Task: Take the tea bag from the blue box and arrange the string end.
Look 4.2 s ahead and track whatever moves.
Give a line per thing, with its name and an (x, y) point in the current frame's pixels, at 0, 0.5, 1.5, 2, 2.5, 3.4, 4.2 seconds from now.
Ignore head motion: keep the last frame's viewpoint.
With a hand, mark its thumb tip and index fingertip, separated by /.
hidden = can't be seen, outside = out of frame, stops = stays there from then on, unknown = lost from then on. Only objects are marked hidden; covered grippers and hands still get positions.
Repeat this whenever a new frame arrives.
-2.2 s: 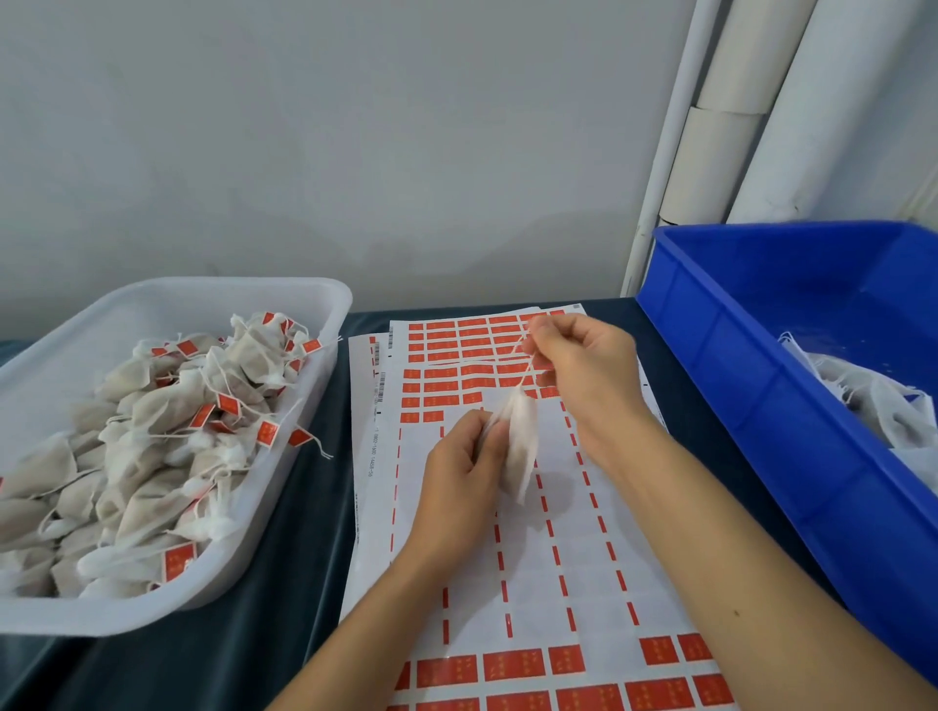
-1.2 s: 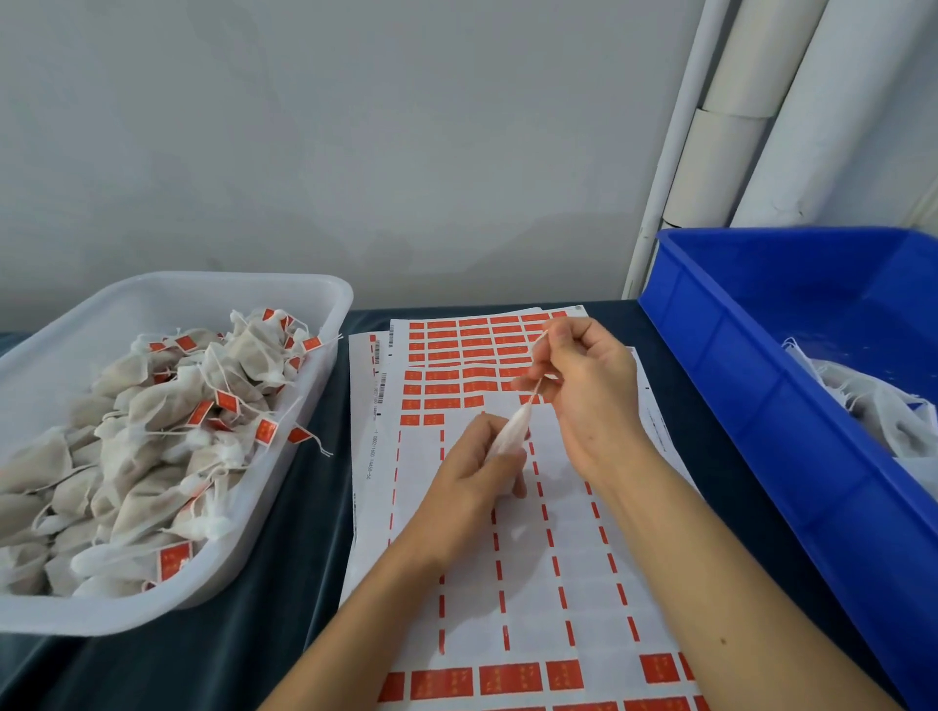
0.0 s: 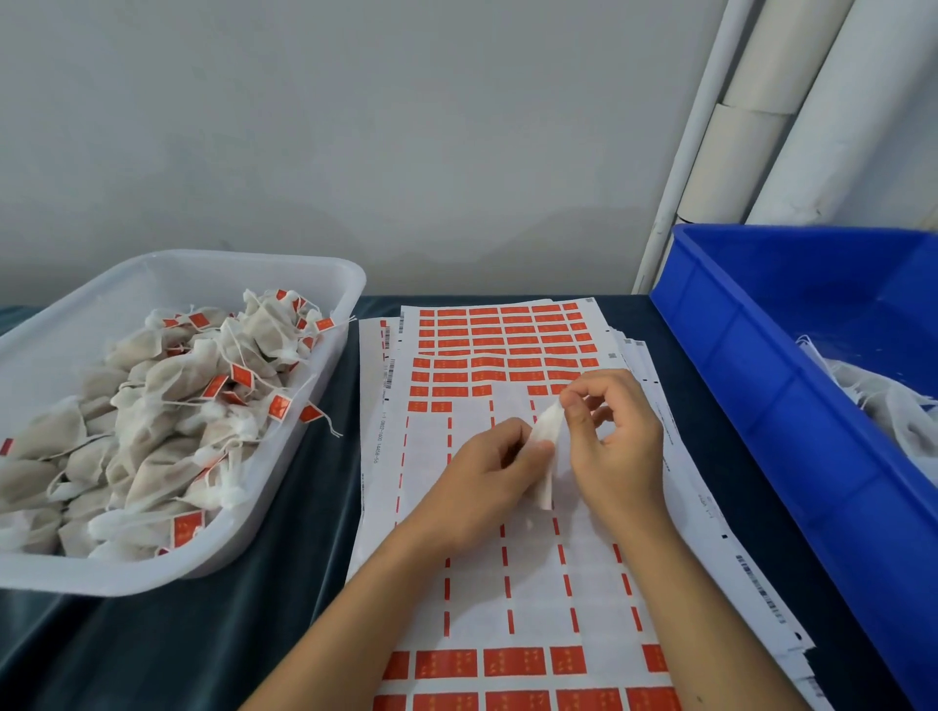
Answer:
white tea bag with string: (544, 447) (508, 412) (507, 449) (518, 450) (496, 429) (491, 425) (505, 439)
left hand: (549, 438)/(543, 468) (510, 393)/(533, 385) (524, 440)/(524, 458) (531, 442)/(536, 450) (511, 417)/(511, 426) (501, 416)/(510, 429) (519, 430)/(517, 445)
right hand: (567, 394)/(567, 393) (529, 419)/(529, 413) (531, 428)/(523, 431) (538, 427)/(528, 426) (518, 433)/(514, 425) (513, 434)/(515, 409) (533, 415)/(527, 410)

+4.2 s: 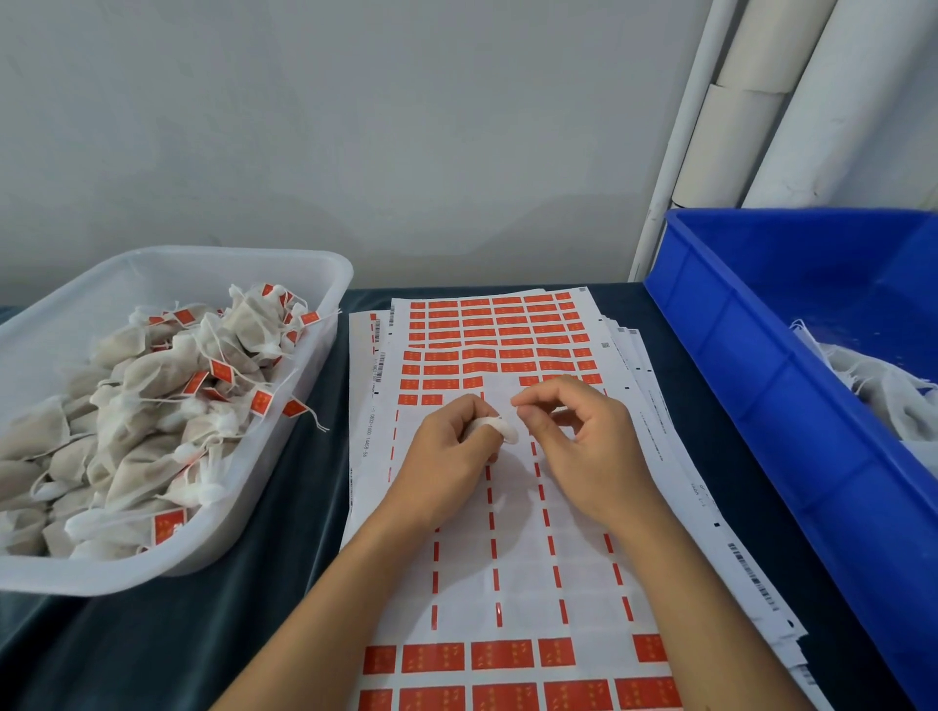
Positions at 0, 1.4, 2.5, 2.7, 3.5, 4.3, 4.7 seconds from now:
white tea bag with string: (492, 431) (479, 402) (503, 437) (503, 432) (483, 421) stops
left hand: (507, 421)/(506, 437) (475, 376)/(503, 383) (515, 431)/(522, 439) (517, 421)/(523, 433) (498, 408)/(502, 416) (501, 400)/(516, 433) (498, 401)/(517, 426)
right hand: (520, 406)/(514, 402) (561, 381)/(561, 382) (523, 404)/(516, 403) (517, 414)/(509, 411) (505, 423)/(499, 413) (515, 409)/(519, 400) (509, 424)/(513, 402)

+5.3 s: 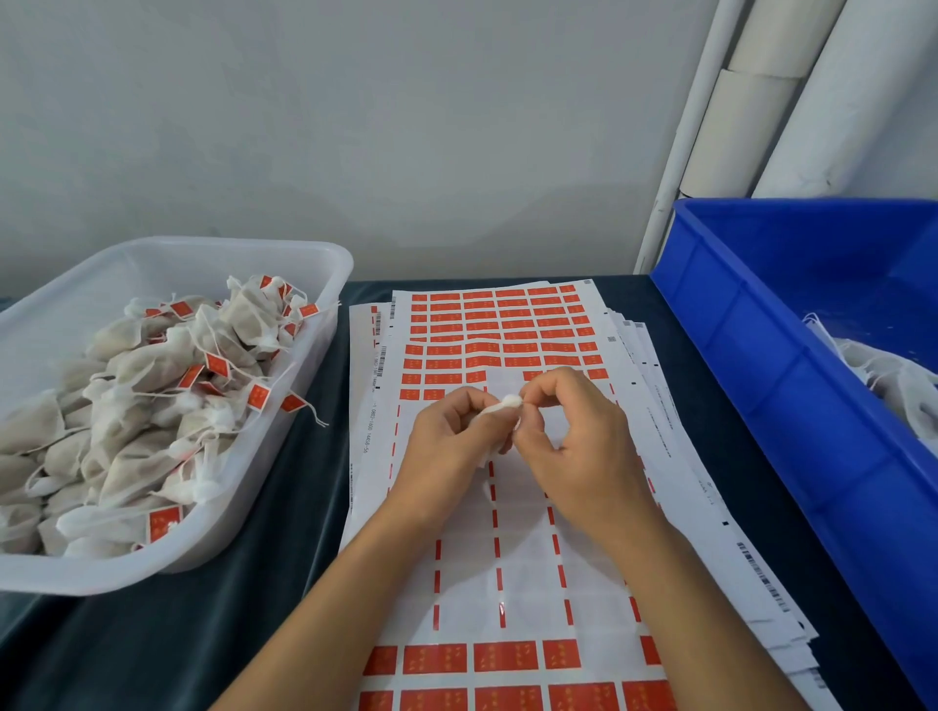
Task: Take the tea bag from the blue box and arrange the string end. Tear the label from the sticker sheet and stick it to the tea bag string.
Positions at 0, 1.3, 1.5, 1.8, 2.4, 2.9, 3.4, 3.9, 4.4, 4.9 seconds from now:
white tea bag with string: (498, 415) (495, 416) (500, 422) (505, 428) (526, 437) (517, 451) (497, 464) stops
left hand: (514, 398)/(516, 423) (505, 403)/(520, 402) (508, 407)/(518, 402) (520, 416)/(530, 416) (542, 424)/(558, 427) (510, 411)/(524, 419) (497, 406)/(509, 421) stops
right hand: (516, 411)/(522, 405) (550, 379)/(523, 389) (534, 381)/(528, 420) (539, 382)/(535, 427) (569, 371)/(542, 375) (592, 367)/(571, 375) (542, 366)/(581, 368) (544, 366)/(572, 363) (554, 363)/(568, 362) (549, 366)/(563, 356)

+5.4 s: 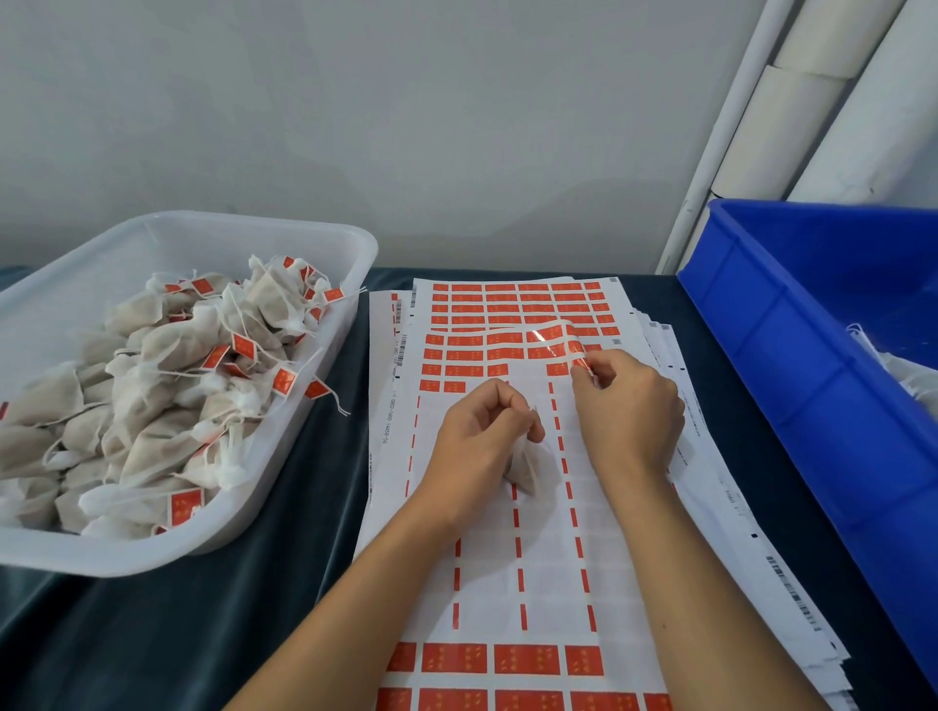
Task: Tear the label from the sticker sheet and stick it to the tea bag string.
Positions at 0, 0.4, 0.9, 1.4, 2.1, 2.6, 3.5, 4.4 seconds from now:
right hand: (580, 360)/(593, 352) (570, 357)/(585, 353) (582, 356)/(586, 356) (576, 359)/(584, 357) (578, 360)/(587, 364) (585, 358)/(586, 362) (571, 363)/(587, 355) (592, 362)/(604, 373)

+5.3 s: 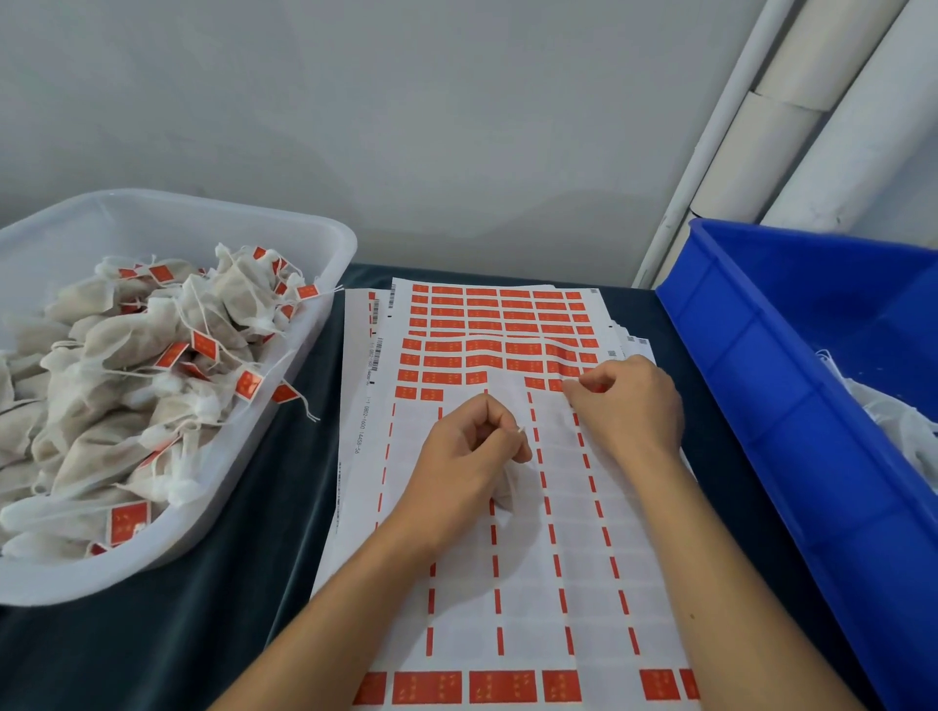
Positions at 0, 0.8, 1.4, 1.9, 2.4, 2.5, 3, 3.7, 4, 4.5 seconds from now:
white tea bag with string: (503, 490) (504, 486) (508, 468) stops
left hand: (510, 424)/(525, 442) (509, 427)/(525, 442) (529, 448)/(541, 458) (531, 452)/(539, 461) (535, 456)/(543, 449) (535, 455)/(540, 455) (531, 454)/(536, 464) (534, 455)/(540, 460) stops
right hand: (565, 376)/(576, 389) (565, 375)/(577, 374) (550, 358)/(578, 364) (571, 363)/(586, 363) (567, 373)/(581, 364) (567, 371)/(579, 364) (564, 374)/(577, 368) (544, 383)/(575, 384) (558, 380)/(572, 382) (569, 377)/(574, 377)

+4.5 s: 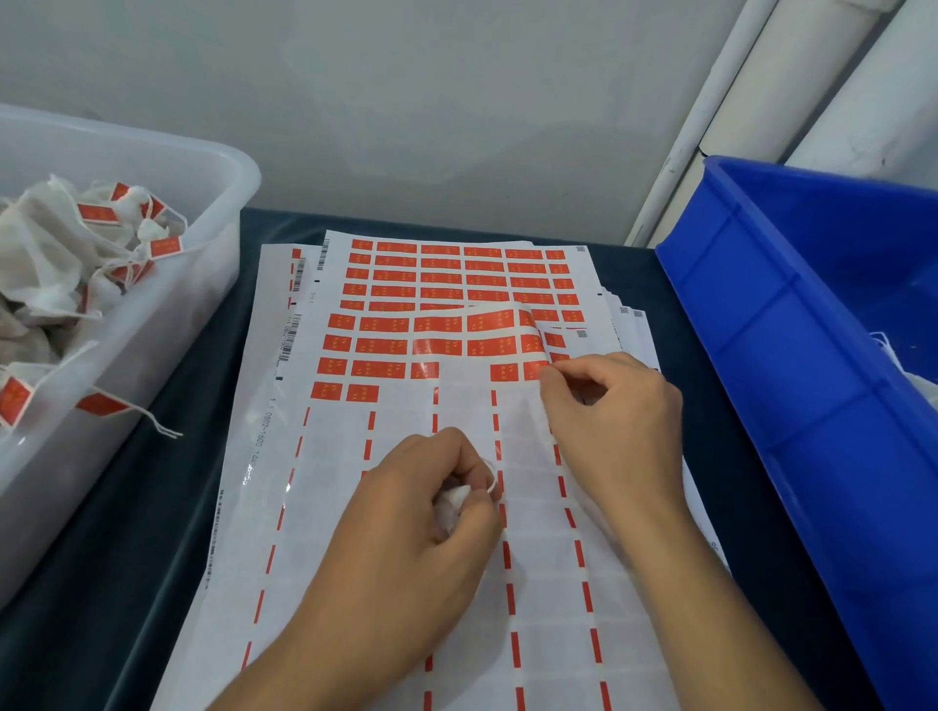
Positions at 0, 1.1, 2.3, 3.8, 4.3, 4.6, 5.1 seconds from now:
white tea bag with string: (453, 506) (453, 505) (458, 521) (412, 476) (410, 479) hidden hidden
red sticker label: (557, 367) (561, 366) (525, 391) (511, 514) (508, 514) (506, 536) (493, 530)
left hand: (485, 492)/(498, 496) (482, 492)/(497, 492) (466, 438)/(482, 453) (461, 425)/(485, 447) (464, 429)/(490, 457) stops
right hand: (544, 365)/(550, 363) (555, 362)/(558, 382) (546, 390)/(520, 385) (506, 427)/(496, 409) (503, 428)/(493, 417) (501, 431)/(494, 422) (519, 426)/(501, 403)

